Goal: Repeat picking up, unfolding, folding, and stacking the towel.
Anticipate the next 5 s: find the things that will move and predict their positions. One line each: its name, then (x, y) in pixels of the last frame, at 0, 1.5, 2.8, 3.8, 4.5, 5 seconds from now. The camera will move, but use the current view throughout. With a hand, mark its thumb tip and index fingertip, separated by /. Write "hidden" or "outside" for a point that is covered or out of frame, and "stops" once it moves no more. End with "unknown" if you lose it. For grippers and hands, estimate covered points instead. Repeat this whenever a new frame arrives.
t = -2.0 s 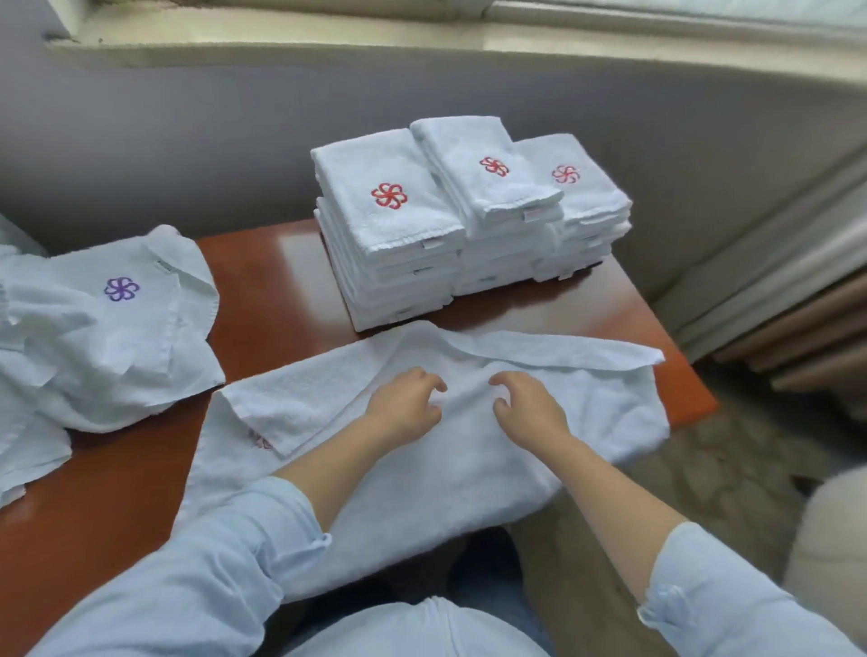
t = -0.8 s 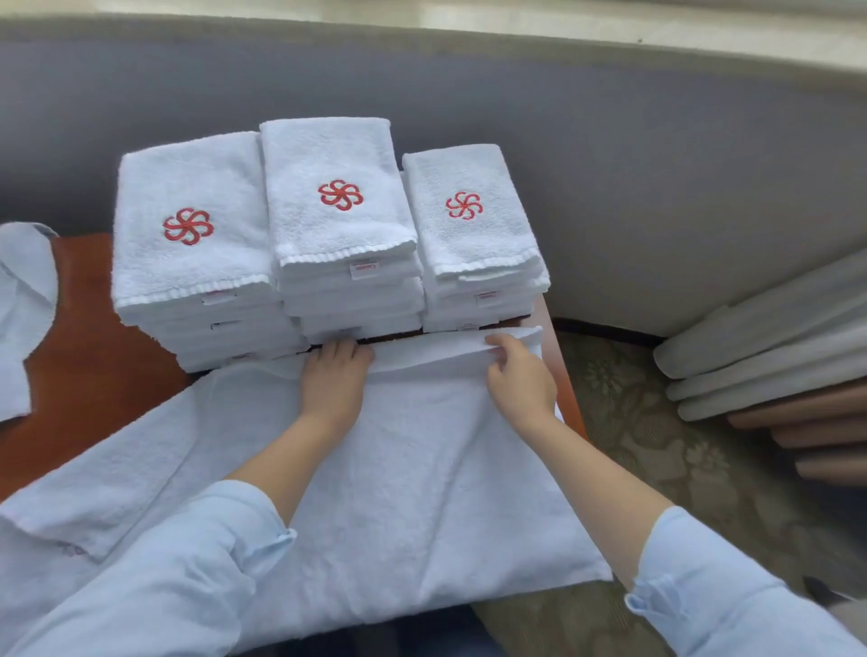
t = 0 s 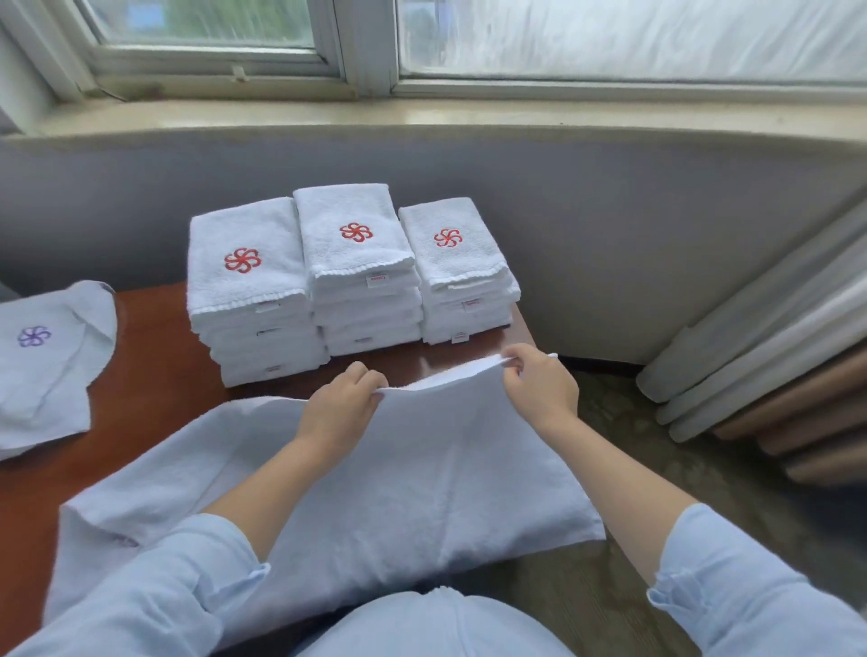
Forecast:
white towel with red flower logo: (366, 481) (364, 484) (243, 504) (255, 496) (282, 494) (299, 505)
left hand: (378, 388)/(377, 386) (316, 468)/(332, 444) (77, 492)/(94, 496) (55, 453)/(79, 432) (87, 627)/(80, 601) (62, 654)/(66, 650)
right hand: (517, 364)/(504, 349) (387, 430)/(370, 405) (75, 521)/(86, 520) (153, 498)/(152, 459) (173, 579)/(180, 536) (215, 631)/(201, 607)

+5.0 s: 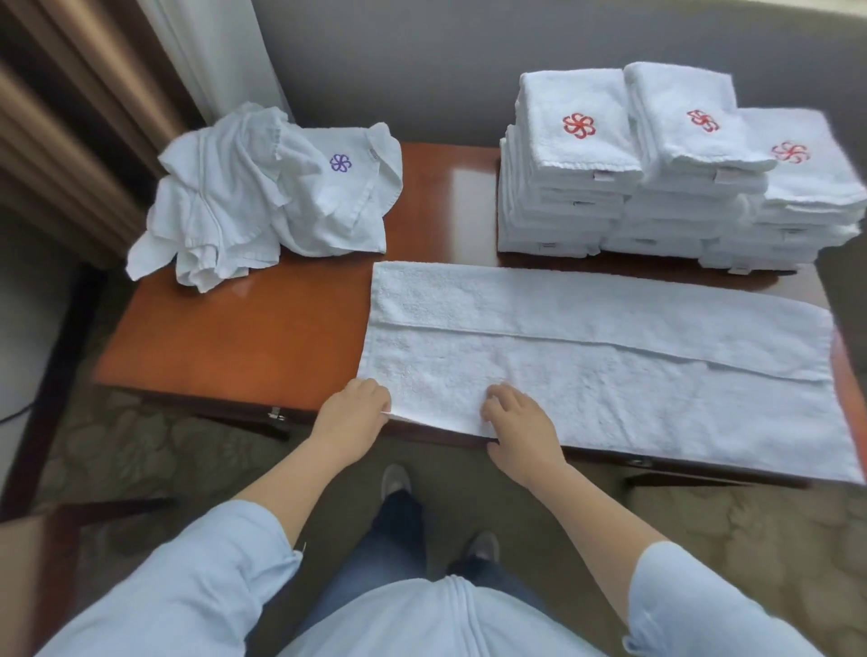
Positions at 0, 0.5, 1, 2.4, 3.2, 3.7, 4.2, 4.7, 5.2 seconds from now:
white towel with red flower logo: (596, 366) (615, 377) (611, 329) (559, 332) (612, 334) (597, 327) (590, 327) (589, 331) (580, 327)
left hand: (386, 409)/(386, 408) (373, 393)/(379, 394) (384, 293)/(386, 289) (674, 360)/(705, 355) (699, 351)/(692, 356) (702, 304)/(698, 308) (755, 369)/(738, 318) (760, 349)/(751, 326) (771, 284)/(768, 296)
right hand: (495, 438)/(484, 416) (549, 415)/(539, 409) (552, 296)/(538, 291) (730, 416)/(740, 402) (827, 385)/(816, 375) (829, 315)/(826, 291) (810, 347)/(823, 310) (808, 337)/(814, 337) (780, 290)/(783, 298)

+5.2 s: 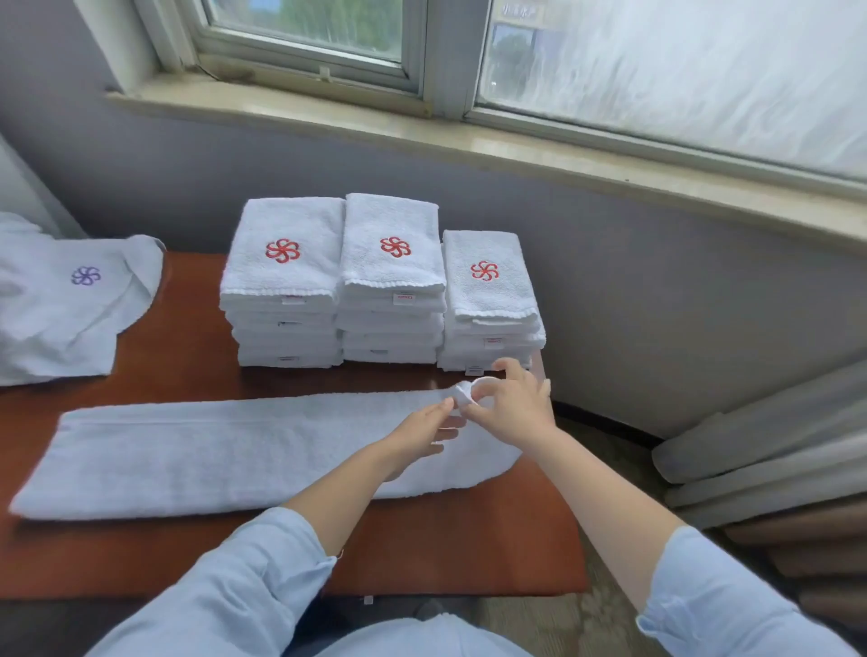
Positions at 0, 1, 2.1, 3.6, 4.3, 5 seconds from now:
white towel with red flower logo: (278, 454) (214, 450) (220, 450) (316, 477) (283, 474) (233, 493)
left hand: (449, 397)/(464, 405) (265, 421)/(252, 420) (278, 438)/(271, 402) (355, 524)/(372, 434) (143, 489)/(186, 483) (81, 527)/(138, 500)
right hand: (460, 403)/(467, 408) (352, 420)/(347, 390) (319, 457)/(333, 403) (414, 504)/(408, 419) (181, 542)/(199, 489) (108, 551)/(106, 552)

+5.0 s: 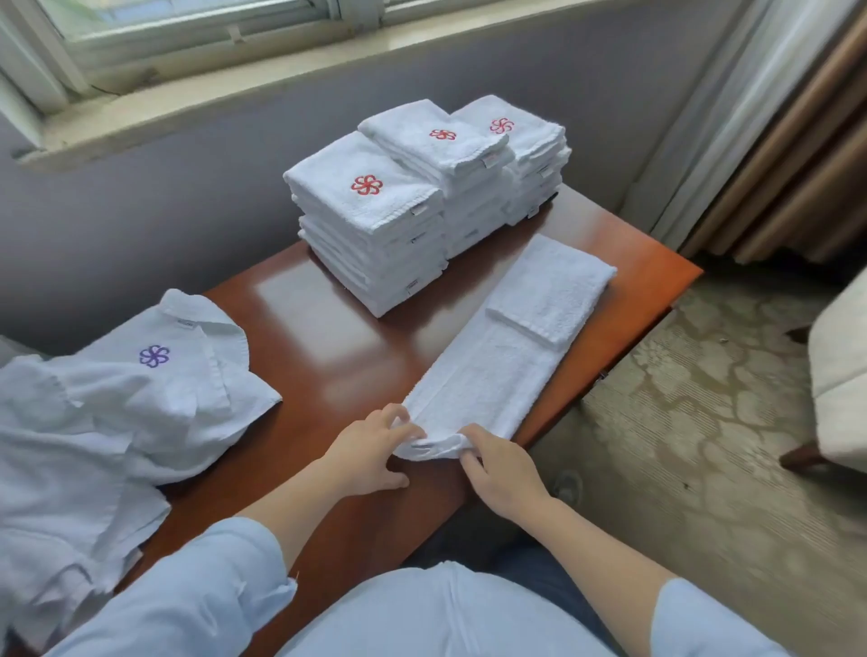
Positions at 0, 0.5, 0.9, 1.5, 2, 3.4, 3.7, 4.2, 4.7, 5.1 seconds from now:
white towel with red flower logo: (504, 352) (532, 317) (545, 284) (553, 288) (552, 292) (544, 332) (536, 333) (535, 332) (589, 357) (639, 351)
left hand: (404, 479)/(421, 435) (458, 341)/(448, 337) (556, 219)/(540, 227) (554, 237)/(538, 233) (545, 248)/(544, 246) (532, 363)/(487, 308) (542, 382)/(480, 310) (545, 376)/(478, 334) (597, 395)/(543, 372) (635, 400)/(579, 364)
right hand: (463, 448)/(461, 452) (499, 366)/(503, 351) (587, 249)/(591, 244) (583, 255)/(588, 251) (585, 259)/(589, 254) (571, 317)/(516, 282) (569, 330)/(503, 288) (562, 329)/(512, 294) (621, 350)/(573, 325) (676, 330)/(617, 318)

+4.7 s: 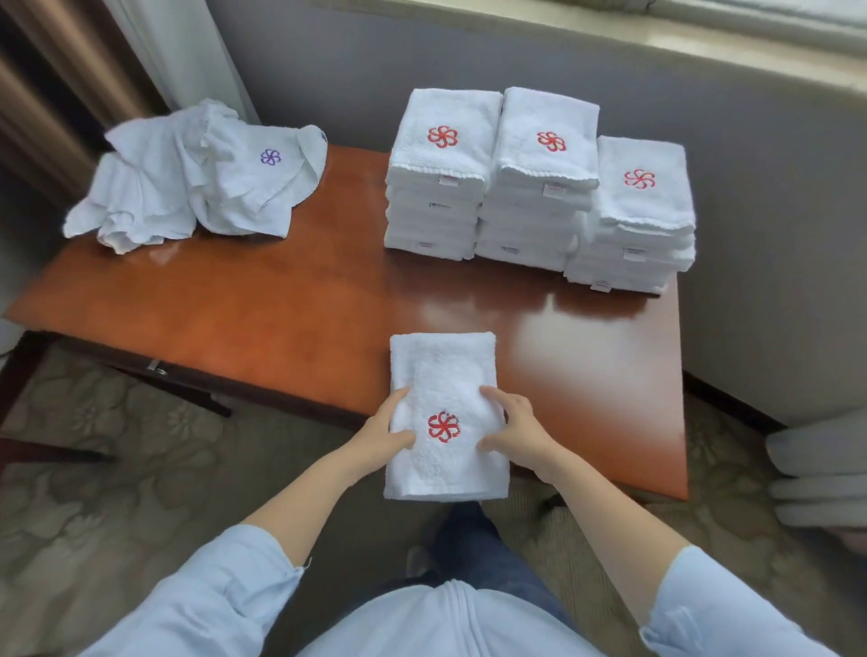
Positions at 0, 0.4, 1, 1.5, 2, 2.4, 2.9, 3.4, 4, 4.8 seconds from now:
white towel with red flower logo: (444, 415) (459, 443) (643, 231) (689, 133) (653, 166) (661, 162) stops
white towel with red flower logo: (160, 169) (160, 169) (160, 169) (160, 169) (160, 169) (160, 169) (160, 169) (160, 169) (160, 169) (184, 192)
left hand: (410, 441)/(409, 388) (407, 468)/(420, 405) (580, 255)/(602, 175) (644, 148)/(647, 97) (609, 181)/(621, 137) (628, 176)/(617, 136) (405, 211)/(364, 146) (157, 255)/(97, 197) (104, 165)/(73, 126) (185, 136)/(175, 139)
right hand: (478, 444)/(482, 391) (511, 473)/(496, 414) (716, 271)/(706, 193) (749, 152)/(742, 90) (696, 193)/(692, 151) (667, 181)/(669, 138) (454, 201)/(432, 139) (227, 225)/(196, 166) (168, 135)/(151, 88) (201, 126)/(199, 110)

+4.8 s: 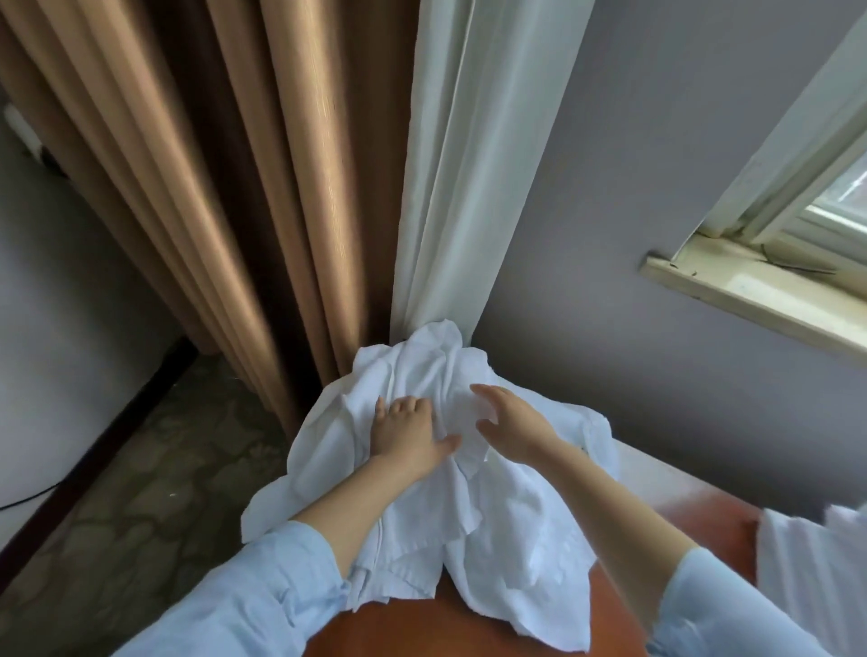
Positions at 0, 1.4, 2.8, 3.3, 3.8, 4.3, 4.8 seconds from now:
white towel with red flower logo: (406, 467) outside outside outside outside outside outside
left hand: (459, 432)/(428, 411) outside outside outside outside outside outside
right hand: (483, 420)/(473, 383) outside outside outside outside outside outside

